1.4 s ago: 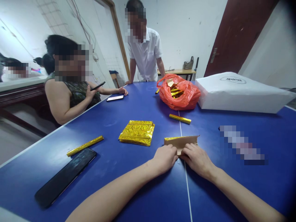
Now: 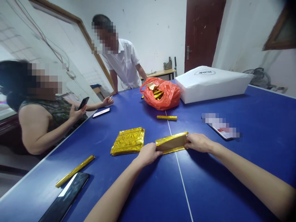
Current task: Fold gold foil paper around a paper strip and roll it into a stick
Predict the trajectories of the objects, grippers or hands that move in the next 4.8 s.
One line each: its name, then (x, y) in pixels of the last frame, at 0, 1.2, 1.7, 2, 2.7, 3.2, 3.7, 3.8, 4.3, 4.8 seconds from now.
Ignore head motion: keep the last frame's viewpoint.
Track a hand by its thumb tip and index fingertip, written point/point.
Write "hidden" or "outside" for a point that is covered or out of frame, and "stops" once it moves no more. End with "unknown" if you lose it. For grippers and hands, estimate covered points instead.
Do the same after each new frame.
left hand: (161, 153)/(158, 154) (168, 154)/(167, 154) (168, 153)/(167, 155) (165, 154)/(162, 157) (162, 155)/(159, 157) (163, 154)/(160, 155) (167, 153)/(167, 153) (167, 154)/(167, 155) (166, 153)/(164, 155) (166, 153)/(163, 153)
right hand: (186, 146)/(189, 147) (175, 151)/(175, 151) (178, 150)/(179, 150) (186, 147)/(187, 148) (188, 145)/(192, 145) (185, 143)/(184, 144) (174, 151)/(174, 153) (173, 152)/(173, 153) (179, 151)/(180, 151) (187, 149)/(188, 150)

